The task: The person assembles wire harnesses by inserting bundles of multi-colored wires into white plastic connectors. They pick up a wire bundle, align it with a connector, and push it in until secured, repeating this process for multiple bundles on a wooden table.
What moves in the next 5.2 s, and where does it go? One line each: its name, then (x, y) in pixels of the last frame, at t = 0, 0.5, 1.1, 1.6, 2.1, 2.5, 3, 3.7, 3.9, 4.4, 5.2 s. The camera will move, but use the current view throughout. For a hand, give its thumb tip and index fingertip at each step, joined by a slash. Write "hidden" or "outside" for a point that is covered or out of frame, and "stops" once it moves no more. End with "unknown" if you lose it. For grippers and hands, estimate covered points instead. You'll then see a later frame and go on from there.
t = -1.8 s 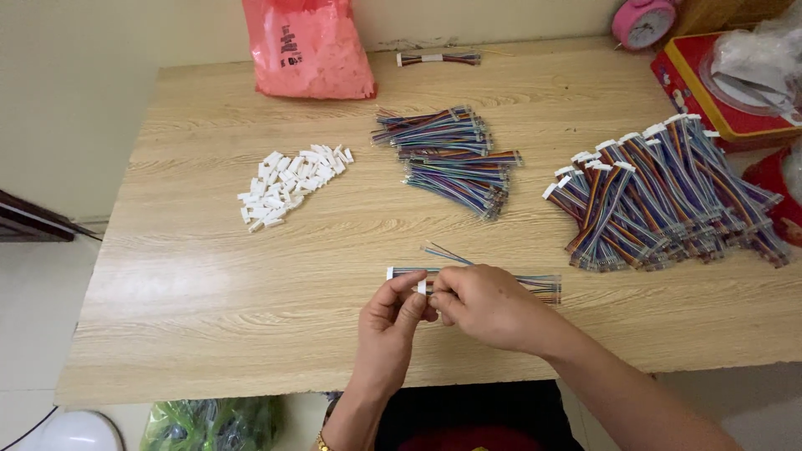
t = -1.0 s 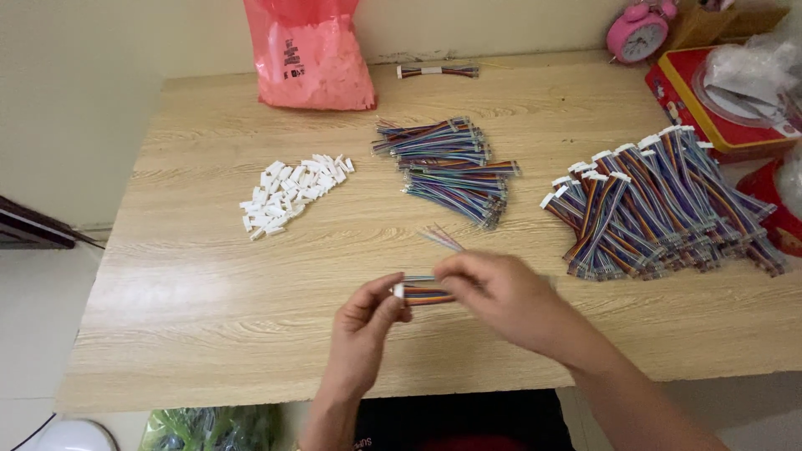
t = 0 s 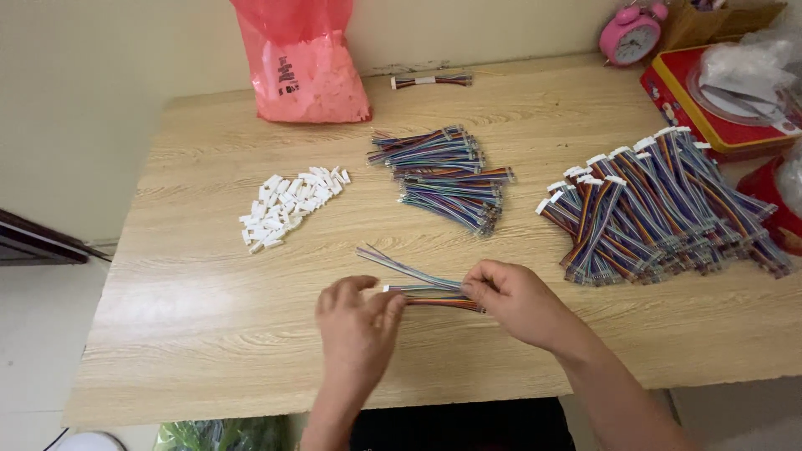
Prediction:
white connector with multicolored wires attached: (441, 302) (441, 302) (441, 302) (441, 302) (441, 302) (441, 302) (441, 302) (441, 302) (441, 302) (444, 330) (420, 326)
thin bunch of blue and gray wires: (420, 273) (404, 279) (420, 288) (441, 292) (431, 293) (435, 295) (433, 294) (434, 296) (438, 297) (440, 293) (433, 313)
left hand: (398, 300)/(393, 293) (461, 302)/(461, 295) (409, 284)/(416, 294) (409, 287)/(417, 298) (421, 293)/(429, 300) (411, 293)/(421, 298) (418, 295)/(427, 300) (414, 297)/(423, 301) (390, 302)/(393, 287) (409, 313)/(423, 323) (405, 312)/(416, 318)
right hand: (466, 289)/(469, 298) (466, 295)/(466, 305) (486, 297)/(488, 304) (483, 286)/(484, 276) (433, 299)/(429, 305) (441, 300)/(446, 305) (433, 300)/(431, 305) (431, 302)/(436, 312) (438, 298)/(445, 309) (441, 295)/(446, 305) (437, 317)/(448, 323)

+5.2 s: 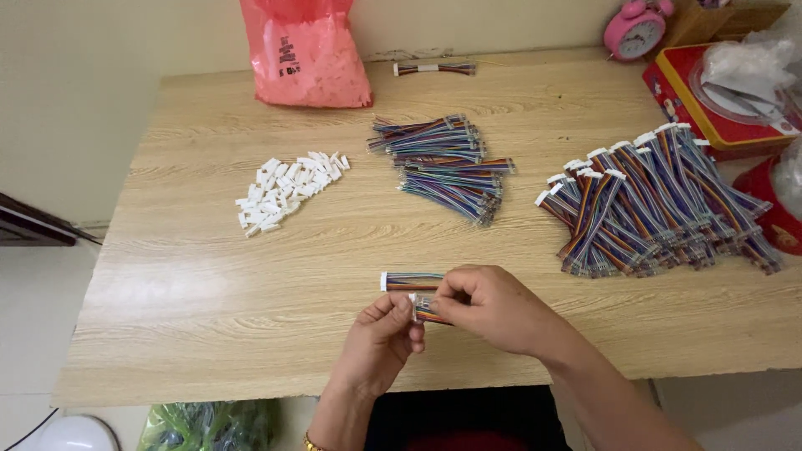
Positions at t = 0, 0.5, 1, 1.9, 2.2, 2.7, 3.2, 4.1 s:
white connector with multicolored wires attached: (430, 312) (431, 313) (432, 309) (435, 312) (434, 309) (437, 316) (437, 308) (441, 290)
thin bunch of blue and gray wires: (434, 302) (434, 305) (434, 302) (436, 302) (436, 304) (437, 308) (433, 301) (448, 285)
left hand: (404, 300)/(414, 306) (403, 302)/(414, 308) (405, 298)/(413, 309) (409, 303)/(421, 301) (414, 305)/(427, 302) (421, 313)/(432, 312) (416, 305)/(426, 311) (393, 303)/(387, 286)
right hand: (437, 306)/(448, 312) (437, 309)/(447, 312) (437, 305)/(448, 310) (438, 304)/(447, 313) (439, 307)/(447, 306) (439, 310)/(452, 311) (435, 303)/(442, 304) (524, 170)/(521, 168)

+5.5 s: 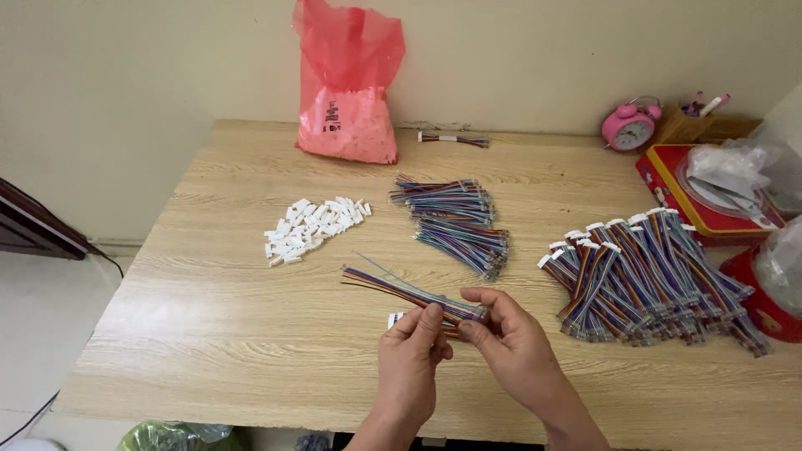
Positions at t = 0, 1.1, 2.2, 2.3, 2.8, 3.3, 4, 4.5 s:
bundle of multicolored wires: (416, 296) (427, 309) (438, 327) (437, 329) (453, 345) (451, 343) (467, 363) (481, 375)
left hand: (433, 308)/(444, 318) (382, 293)/(389, 298) (423, 321)/(432, 326) (423, 322)/(431, 324) (425, 322)/(432, 326) (426, 325)/(432, 324) (432, 328)/(438, 339) (429, 329)/(439, 334)
right hand: (466, 326)/(462, 296) (477, 337)/(478, 300) (446, 331)/(444, 311) (445, 330)/(444, 309) (452, 331)/(452, 315) (453, 316)/(450, 303) (441, 338)/(432, 347) (445, 345)/(442, 355)

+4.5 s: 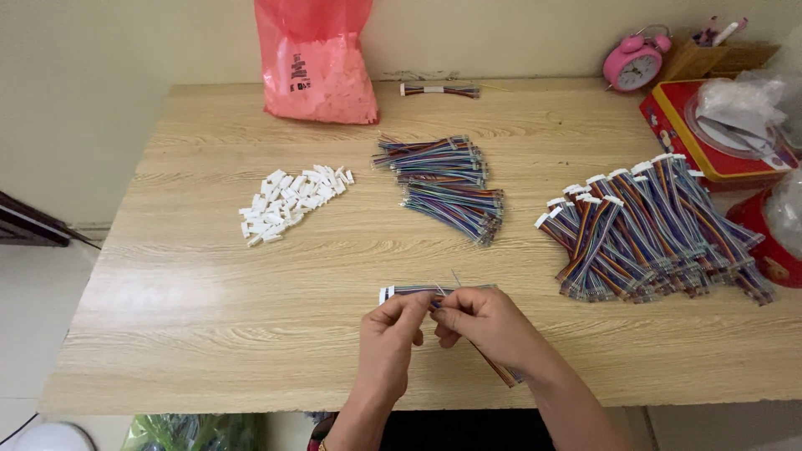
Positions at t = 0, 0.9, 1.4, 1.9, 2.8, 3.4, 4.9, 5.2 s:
bundle of multicolored wires: (476, 347) (418, 292) (451, 249) (442, 250) (454, 312) (458, 312) (468, 310) (470, 313)
white plastic connector: hidden hidden (337, 181) (355, 213) (403, 297) (407, 301) stops
left hand: (422, 299)/(433, 302) (404, 271)/(411, 277) (348, 187)/(333, 185) (357, 206)/(359, 201) (391, 293)/(408, 282) (399, 301)/(412, 286) (403, 305)/(412, 287) (405, 304)/(413, 287)
right hand: (439, 313)/(438, 323) (418, 284)/(412, 296) (435, 239)/(438, 253) (422, 235)/(425, 247) (428, 316)/(441, 327) (432, 316)/(442, 328) stops

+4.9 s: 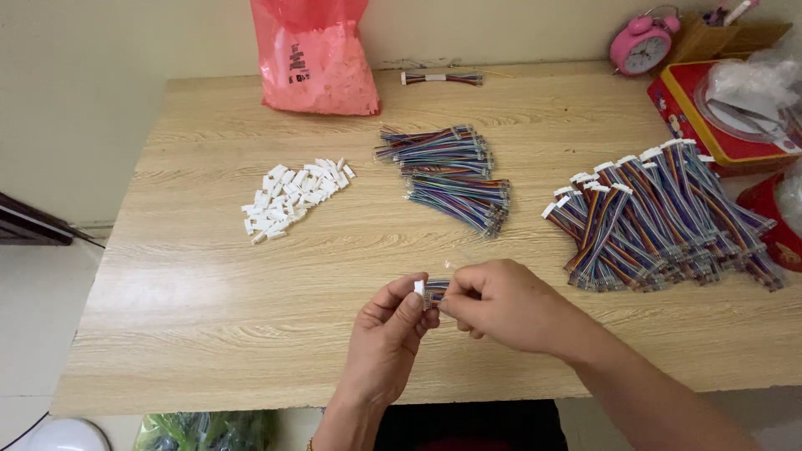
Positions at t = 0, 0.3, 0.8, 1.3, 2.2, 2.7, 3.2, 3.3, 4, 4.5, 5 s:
bundle of multicolored wires: (482, 302) (484, 305) (491, 309) (497, 307) (501, 304) (505, 304) (510, 306) (509, 306) (503, 301) (499, 303) (452, 282)
white plastic connector: (420, 292) (422, 292) (424, 292) (423, 293) (425, 293) (428, 295) (432, 296) (433, 297) (427, 292) (422, 295) (373, 275)
left hand: (414, 297)/(423, 279) (417, 297)/(424, 279) (420, 300)/(427, 281) (419, 300)/(431, 291) (424, 304)/(435, 303) (429, 306)/(440, 301) (434, 308)/(442, 304) (434, 307)/(445, 305) (422, 300)/(435, 303) (422, 305)/(432, 303) (371, 284)/(382, 278)
right hand: (452, 306)/(459, 316) (449, 309)/(457, 314) (449, 312)/(457, 313) (452, 312)/(456, 313) (449, 310)/(465, 321) (449, 309)/(468, 320) (451, 308)/(467, 308) (452, 311)/(467, 311) (444, 305)/(459, 312) (439, 311)/(458, 313) (486, 284)/(488, 270)

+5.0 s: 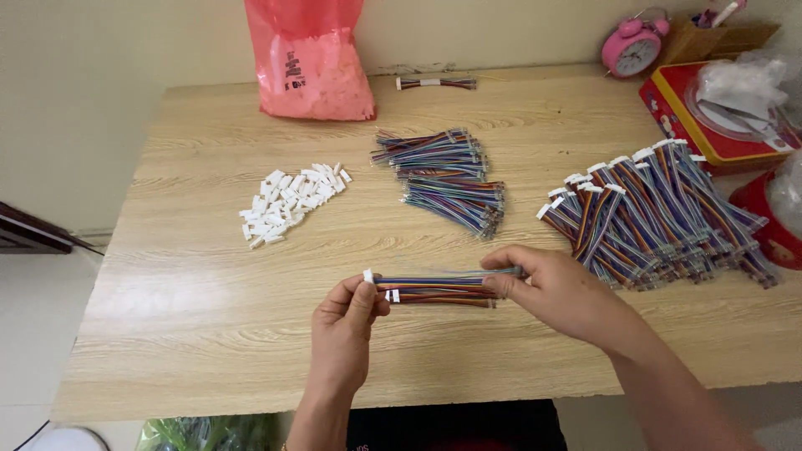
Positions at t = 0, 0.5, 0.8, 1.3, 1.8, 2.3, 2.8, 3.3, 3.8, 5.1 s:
bundle of multicolored wires: (445, 281) (489, 304) (484, 308) (435, 283) (441, 287) (444, 297) stops
white plastic connector: (368, 277) (411, 298) (412, 298) (343, 287) (350, 288) (384, 290) (386, 292) hidden hidden hidden
left hand: (367, 286)/(377, 280) (410, 308)/(416, 304) (412, 309)/(419, 306) (344, 297)/(351, 286) (349, 297)/(357, 288) (381, 292)/(379, 278) (460, 299)/(466, 297) (423, 283)/(431, 281) (404, 284)/(415, 285) (420, 292)/(428, 298)
right hand: (480, 284)/(482, 269) (423, 318)/(433, 306) (427, 319)/(433, 306) (497, 283)/(498, 295) (486, 286)/(490, 290) (480, 268)/(475, 273) (469, 290)/(466, 297) (485, 295)/(481, 299) (507, 278)/(504, 281) (442, 296)/(445, 302)

